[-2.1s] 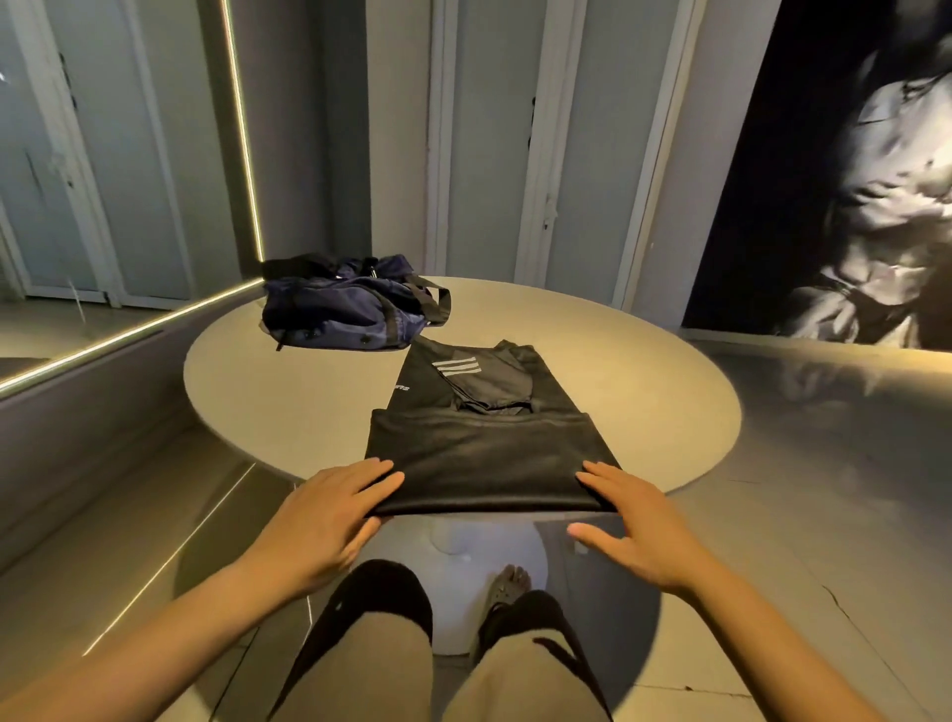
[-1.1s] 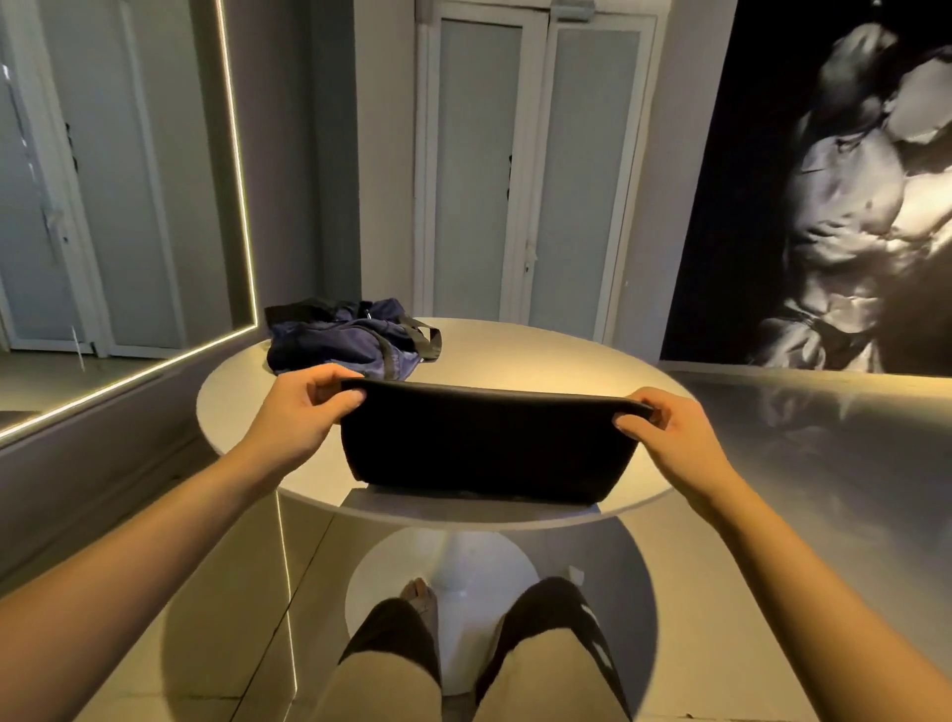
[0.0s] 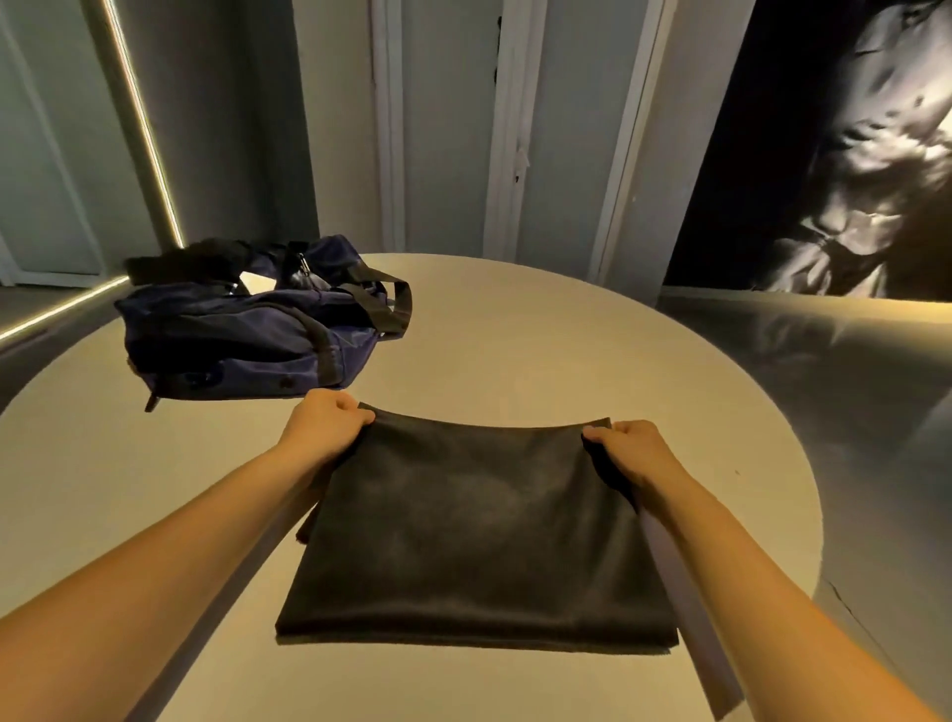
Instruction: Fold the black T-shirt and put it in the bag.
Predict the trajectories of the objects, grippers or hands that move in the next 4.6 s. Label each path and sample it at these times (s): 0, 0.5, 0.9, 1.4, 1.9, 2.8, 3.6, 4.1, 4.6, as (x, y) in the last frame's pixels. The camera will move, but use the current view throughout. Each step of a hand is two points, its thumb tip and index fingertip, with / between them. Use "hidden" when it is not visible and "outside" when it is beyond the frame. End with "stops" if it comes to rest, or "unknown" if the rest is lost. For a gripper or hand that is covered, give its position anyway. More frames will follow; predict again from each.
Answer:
black T-shirt: (479, 530) (485, 536) (486, 536) (480, 536) (478, 542) (459, 517) (474, 569) (428, 545) (430, 448)
left hand: (370, 410)/(357, 434) (383, 463)/(344, 477) (367, 505)/(328, 522) (327, 509)/(328, 518) (445, 501)/(433, 448) (409, 470)/(419, 426) (339, 542)/(296, 516) (302, 481)/(294, 485) (310, 336)/(313, 328)
right hand: (585, 435)/(594, 447) (595, 432)/(599, 446) (593, 449)/(595, 462) (620, 505)/(627, 511) (527, 533)/(544, 484) (508, 540)/(541, 486) (419, 440)/(466, 450) (386, 422)/(399, 425) (444, 299)/(446, 305)

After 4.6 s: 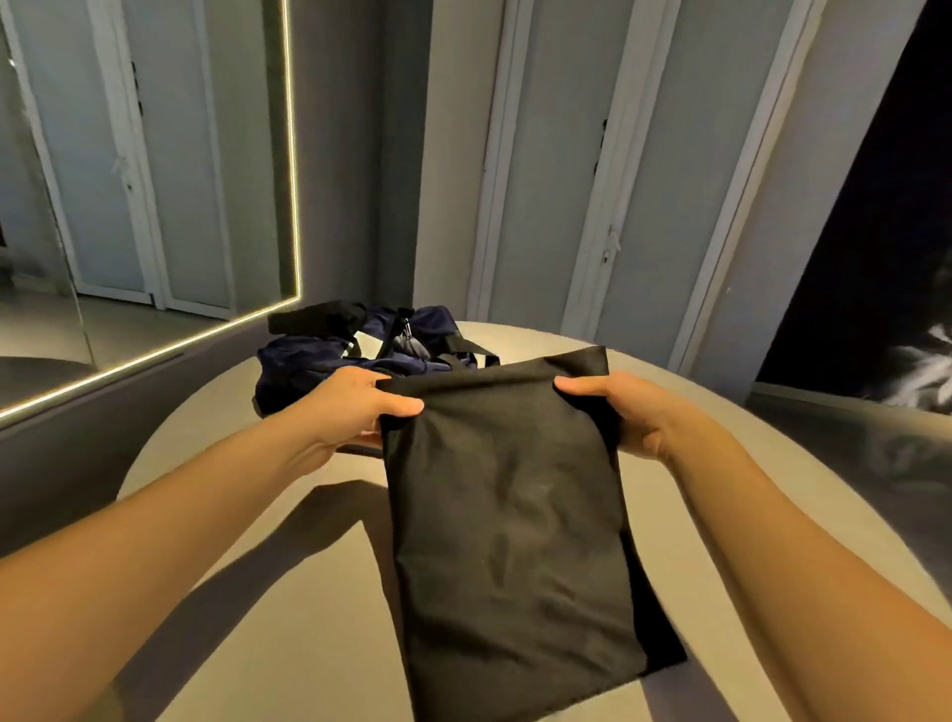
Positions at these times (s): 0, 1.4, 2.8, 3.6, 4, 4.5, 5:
black T-shirt: (518, 536) outside (562, 624) (565, 673) (563, 665) (532, 681) (556, 670)
left hand: (422, 406)/(424, 398) outside (486, 518)/(472, 516) (573, 615)/(578, 556) (560, 634)/(545, 570) (469, 630)/(491, 603) outside/(510, 674)
right hand: (550, 388)/(548, 391) outside (655, 594)/(660, 596) (644, 615)/(633, 590) (627, 688)/(602, 634) outside (601, 702)/(576, 714)

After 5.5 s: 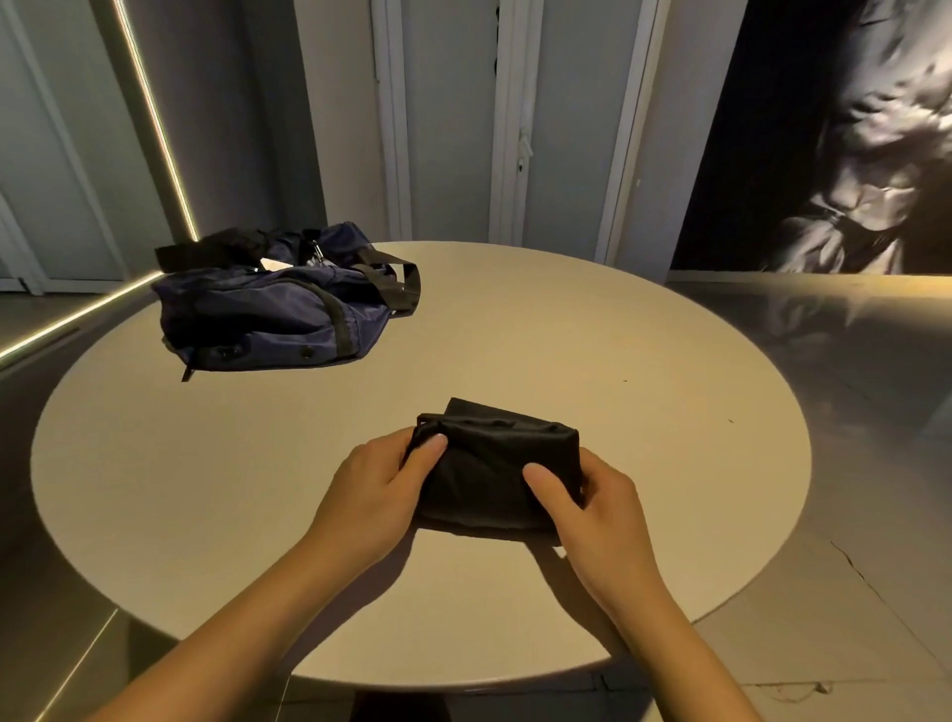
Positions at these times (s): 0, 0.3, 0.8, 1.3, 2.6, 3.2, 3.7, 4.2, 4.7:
black T-shirt: (494, 469) (511, 461) (504, 464) (494, 467) (498, 446) (564, 445) (548, 450) (558, 442) (500, 403)
left hand: (438, 431)/(455, 444) (453, 401)/(453, 422) (454, 409)/(441, 441) (451, 417)/(437, 411) (507, 441)/(466, 392) (583, 468)/(543, 374) (556, 466)/(522, 382) (582, 486)/(517, 382) (510, 437)/(459, 356)
right hand: (532, 468)/(528, 447) (567, 414)/(549, 452) (554, 412)/(560, 438) (543, 428)/(543, 400) (561, 444)/(543, 443) (573, 403)/(581, 394) (583, 385)/(542, 398) (584, 410)/(584, 391) (520, 362)/(517, 349)

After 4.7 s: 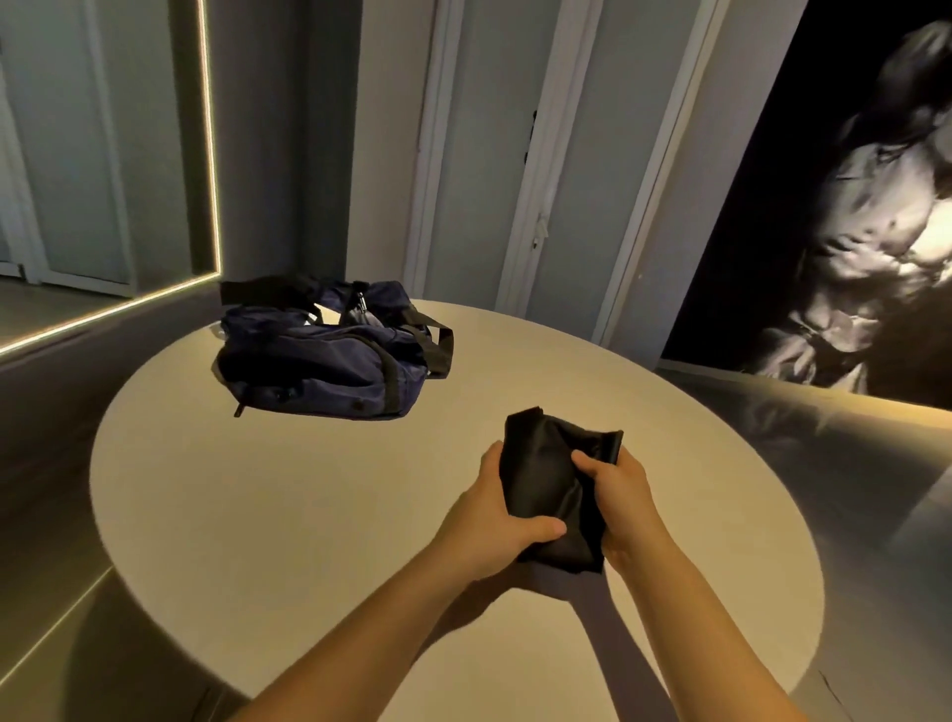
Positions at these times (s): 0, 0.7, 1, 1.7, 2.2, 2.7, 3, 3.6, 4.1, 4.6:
black T-shirt: (553, 488) (476, 471) (478, 471) (506, 425) (575, 514) (576, 474) (558, 506) (497, 457) (495, 461) (518, 462)
navy blue duffel bag: (330, 353) (330, 353) (342, 351) (408, 453) (461, 528) (453, 531) (459, 564) (448, 550) stops
left hand: (569, 525)/(517, 437) (390, 360)/(377, 310) (373, 421)/(370, 387) (482, 650)/(481, 535) (558, 615)/(558, 555) (473, 511)/(437, 452) (469, 533)/(436, 481) (424, 521)/(417, 484) (473, 447)/(466, 427) (503, 473)/(514, 437)
right hand: (575, 452)/(571, 439) (500, 439)/(498, 430) (503, 436)/(502, 427) (526, 390)/(524, 377) (588, 488)/(577, 457) (591, 417)/(590, 397) (569, 475)/(567, 458) (501, 422)/(510, 397) (491, 439)/(494, 416) (540, 457)/(575, 479)

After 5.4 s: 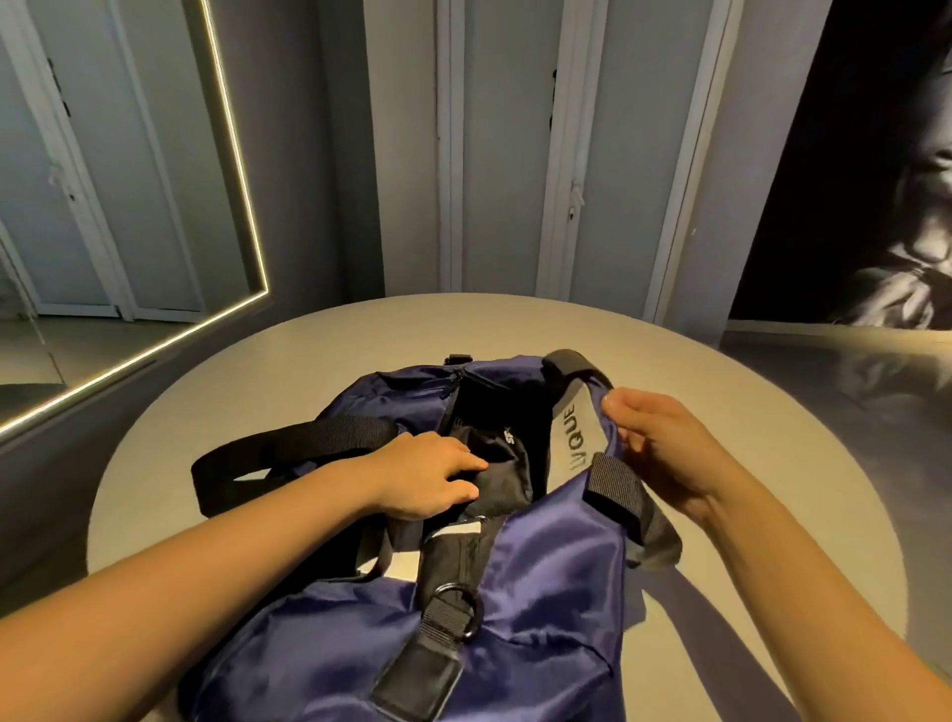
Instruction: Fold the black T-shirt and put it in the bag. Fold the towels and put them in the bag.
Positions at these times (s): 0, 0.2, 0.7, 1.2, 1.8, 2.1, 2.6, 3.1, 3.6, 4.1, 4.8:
black T-shirt: (494, 470) (478, 467) (465, 466) (456, 471) (480, 471) (478, 478) (384, 402) (384, 402) (384, 402) hidden hidden
navy blue duffel bag: (443, 551) (435, 549) (433, 551) (430, 554) (431, 550) (432, 551) (407, 576) (409, 509) (407, 456) (384, 447) hidden
left hand: (478, 486)/(491, 460) (456, 485)/(440, 475) (462, 481)/(437, 470) (454, 447)/(438, 416) (471, 499)/(467, 443) (477, 494)/(461, 435) (402, 551)/(392, 470) (391, 446)/(390, 417) (392, 414)/(395, 390) (713, 477)/(694, 436) outside
right hand: (602, 406)/(583, 420) (581, 408)/(560, 421) (556, 455)/(576, 480) (551, 451)/(566, 480) (583, 429)/(580, 455) (569, 420)/(550, 448) (495, 512)/(518, 447) (470, 453)/(502, 417) (467, 471)/(483, 425) (794, 554)/(786, 503) unknown

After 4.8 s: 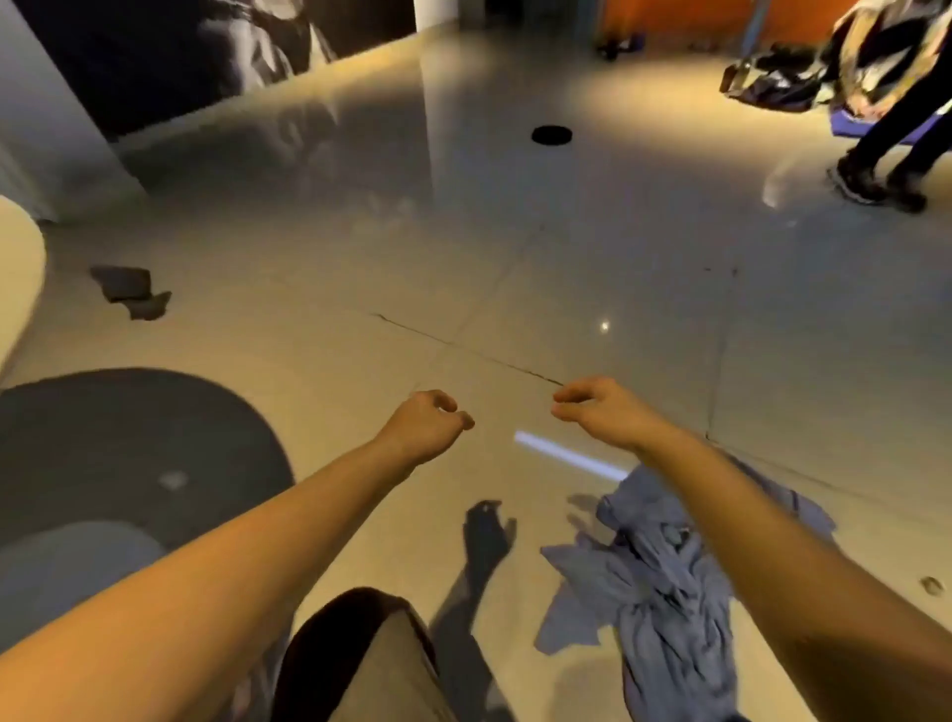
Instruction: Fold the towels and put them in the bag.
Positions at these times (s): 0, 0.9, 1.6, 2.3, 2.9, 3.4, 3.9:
bunch of blue towels: (672, 588) (669, 556) (568, 539) (550, 553) (539, 560) (519, 551) (505, 549)
left hand: (473, 420)/(456, 407) (566, 546)/(554, 530) (553, 550)/(511, 520) (518, 510)/(515, 528) (528, 509)/(508, 523) (520, 515)/(515, 537) (501, 549)/(498, 544)
right hand: (554, 408)/(554, 398) (648, 552)/(689, 580) (619, 502)/(621, 495) (560, 546)/(557, 565) (552, 523)/(561, 536) (516, 542)/(517, 541) (521, 555)/(519, 560)

